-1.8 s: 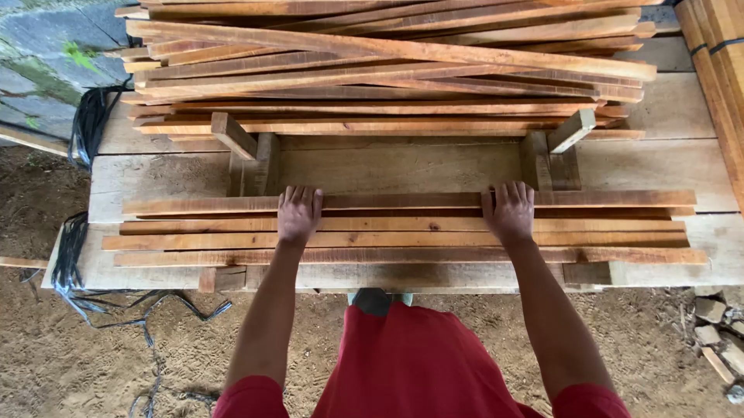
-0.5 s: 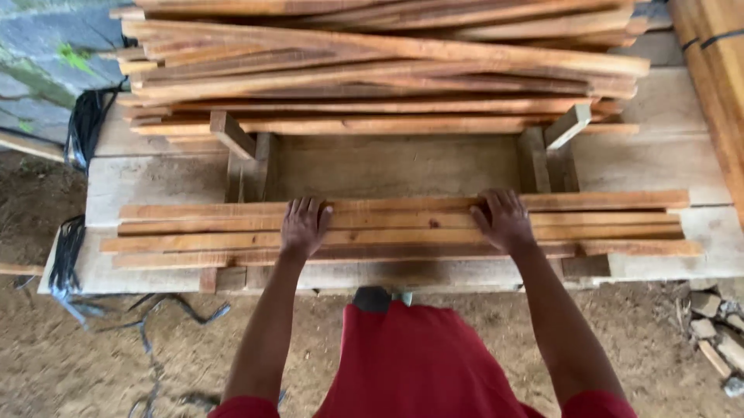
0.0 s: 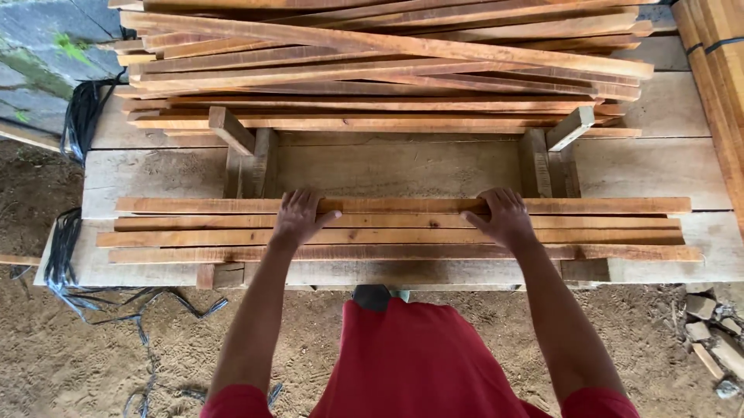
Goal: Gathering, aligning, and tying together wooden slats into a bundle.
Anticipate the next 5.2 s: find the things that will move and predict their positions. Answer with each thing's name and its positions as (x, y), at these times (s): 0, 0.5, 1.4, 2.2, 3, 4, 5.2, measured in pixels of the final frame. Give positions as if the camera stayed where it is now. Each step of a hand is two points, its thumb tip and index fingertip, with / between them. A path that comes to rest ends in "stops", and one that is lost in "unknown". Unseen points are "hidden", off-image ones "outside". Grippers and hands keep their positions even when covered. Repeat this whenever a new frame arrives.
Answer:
pair of long dark wooden slats: (402, 206) (404, 205) (400, 203) (402, 192) (404, 176) (407, 149) (406, 153)
left hand: (336, 211)/(319, 197) (328, 214)/(314, 196) (354, 204)/(345, 207) (363, 196)/(349, 197) (348, 191)/(349, 170) (313, 159)/(310, 131) (352, 216)/(332, 210)
right hand: (465, 213)/(481, 199) (467, 218)/(481, 196) (426, 204)/(451, 214) (427, 205)/(431, 181) (423, 176)/(428, 175) (460, 160)/(456, 122) (430, 214)/(442, 197)

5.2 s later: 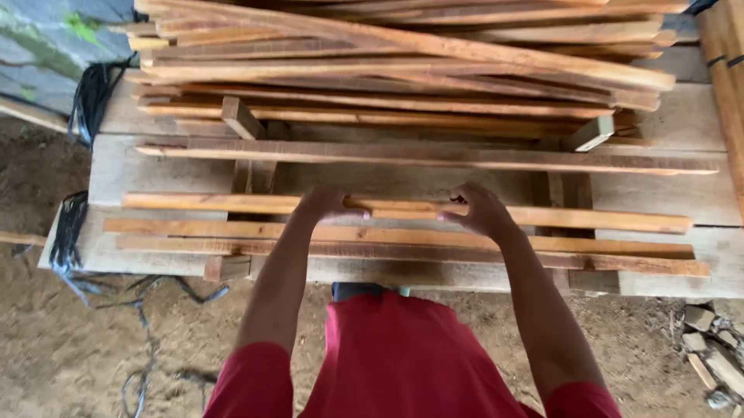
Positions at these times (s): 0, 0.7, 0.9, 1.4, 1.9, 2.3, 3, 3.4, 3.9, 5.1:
pair of light orange wooden slats: (403, 210) (408, 194) (407, 191) (409, 167) stops
pair of orange-brown wooden slats: (398, 236) (398, 236) (398, 236) (398, 236) (398, 236) (391, 231) (386, 230) (389, 226) (392, 218) (399, 180)
left hand: (362, 215)/(341, 207) (341, 200)/(350, 181) (331, 198)/(345, 178) (331, 172)/(331, 169) (331, 170)/(334, 169) (355, 225)/(344, 215) (363, 240)/(336, 228) (366, 231)/(338, 230) (363, 230)/(353, 202) (321, 187)/(320, 176)
right hand: (443, 217)/(456, 200) (456, 200)/(457, 192) (461, 210)/(468, 179) (475, 167)/(483, 173) (475, 178)/(480, 174) (431, 225)/(443, 229) (420, 218)/(439, 223) (418, 242)/(427, 217) (419, 225)/(424, 208) (468, 192)/(473, 172)

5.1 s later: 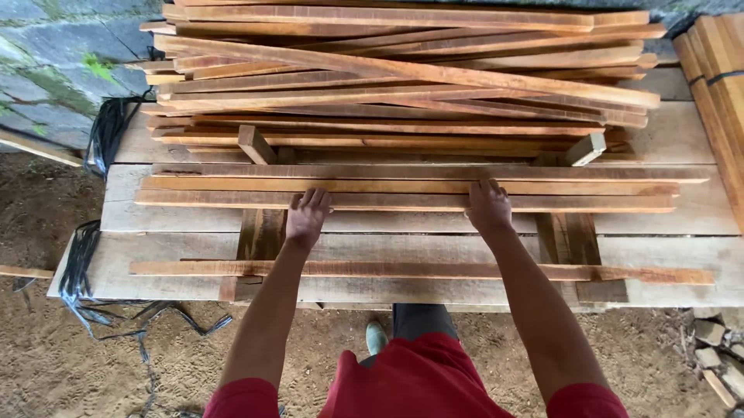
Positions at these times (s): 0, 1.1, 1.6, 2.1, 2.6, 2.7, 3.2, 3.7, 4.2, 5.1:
pair of reddish wooden slats: (418, 271) (416, 263) (415, 263) (414, 258) (419, 255) (418, 256) (417, 243) (418, 221) (411, 224) (406, 221)
left hand: (329, 210)/(328, 199) (364, 276)/(348, 253) (345, 266)/(345, 253) (345, 265)/(343, 251) (343, 262)/(347, 250) (342, 263)/(349, 247) (333, 253)/(348, 232) (321, 226)/(332, 220) (342, 232)/(342, 197) (342, 236)/(354, 181)
right hand: (471, 214)/(476, 194) (447, 254)/(460, 270) (447, 255)/(462, 271) (429, 278)/(443, 256) (432, 273)/(439, 251) (433, 272)/(438, 251) (438, 246)/(442, 233) (470, 229)/(476, 226) (473, 236)/(483, 189) (459, 232)/(465, 179)

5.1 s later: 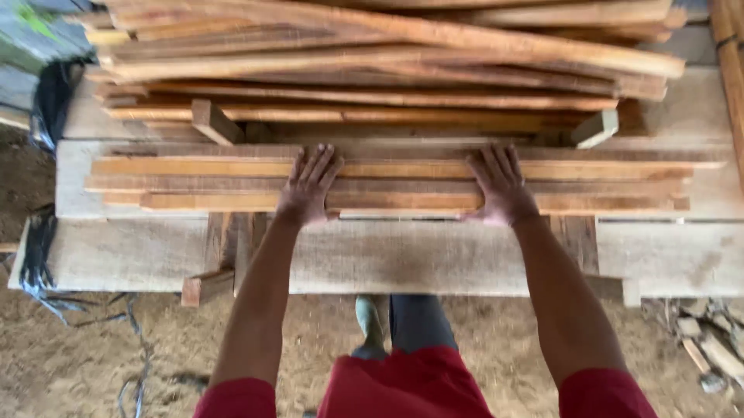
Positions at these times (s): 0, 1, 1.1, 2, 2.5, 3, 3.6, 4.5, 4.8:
pair of long dark wooden slats: (413, 153) (391, 153) (399, 152) (398, 158) (396, 153) (414, 159) (415, 160) (394, 161) (401, 162)
left hand: (333, 219)/(343, 160) (518, 223)/(522, 164) (519, 223)/(522, 161) (528, 222)/(541, 166) (507, 218)/(521, 165) (348, 221)/(354, 166) (350, 225)/(349, 166) (333, 231)/(341, 164) (262, 225)/(264, 167)
right hand: (457, 213)/(465, 156) (590, 229)/(597, 160) (607, 226)/(620, 157) (592, 223)/(608, 164) (539, 230)/(582, 158) (471, 219)/(477, 167) (467, 216)/(477, 163) (430, 227)/(447, 160) (357, 225)/(363, 161)

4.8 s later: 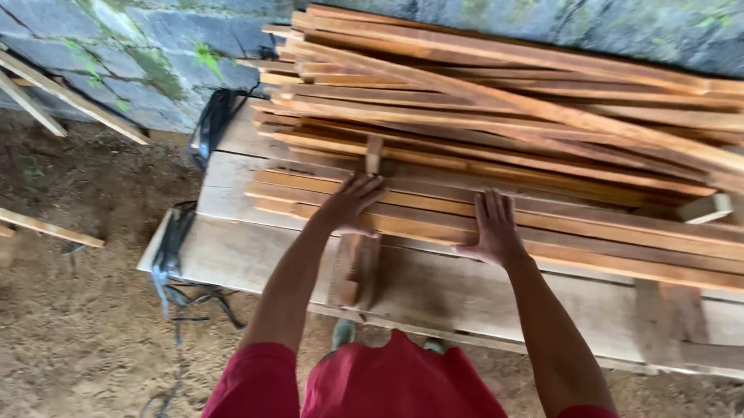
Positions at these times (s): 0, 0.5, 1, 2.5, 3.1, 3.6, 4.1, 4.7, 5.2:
left hand: (374, 240)/(387, 190) (353, 236)/(362, 191) (353, 239)/(363, 194) (294, 233)/(267, 204) (290, 239)/(267, 207) (299, 246)/(280, 209) (303, 244)/(283, 208) (301, 244)/(286, 209) (275, 223)/(257, 202)
right hand: (458, 254)/(476, 197) (419, 247)/(428, 192) (419, 247)/(427, 194) (411, 240)/(414, 222) (412, 241)/(418, 226) (402, 242)/(408, 225) (392, 240)/(397, 223) (390, 235)/(390, 222) (379, 226)/(385, 211)

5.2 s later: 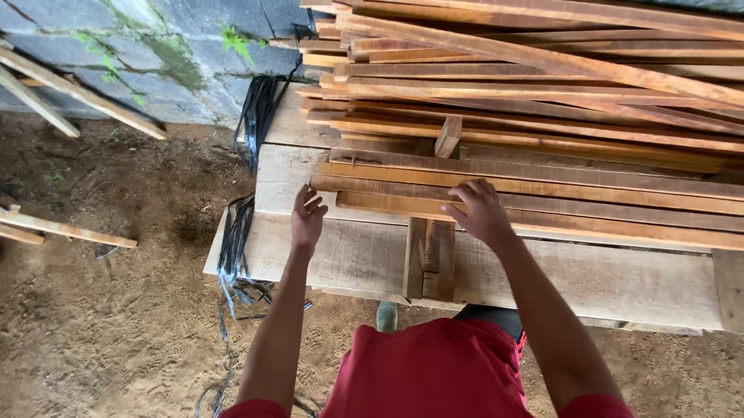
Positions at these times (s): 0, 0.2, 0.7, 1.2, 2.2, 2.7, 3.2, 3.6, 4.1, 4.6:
pair of light orange wooden slats: (581, 193) (581, 193) (581, 193) (581, 193) (581, 193) (581, 193) (581, 193) (587, 196) (592, 198) (614, 206)
pair of orange-brown wooden slats: (578, 209) (581, 215) (579, 208) (593, 216) (602, 214) (593, 212) stops
left hand: (327, 208)/(306, 186) (329, 204)/(312, 184) (324, 208)/(317, 178) (316, 223)/(310, 179) (341, 227)/(337, 180) (342, 226)/(340, 181) (345, 226)/(341, 180) (331, 198)/(322, 161) (324, 205)/(315, 168) (336, 212)/(344, 173)
right hand: (445, 208)/(450, 192) (442, 210)/(446, 188) (431, 200)/(435, 182) (466, 205)/(469, 189) (462, 208)/(463, 192) (455, 208)/(458, 190) (449, 204)/(452, 184) (464, 189)/(470, 174) (462, 192)/(464, 175) (488, 195)/(490, 179)

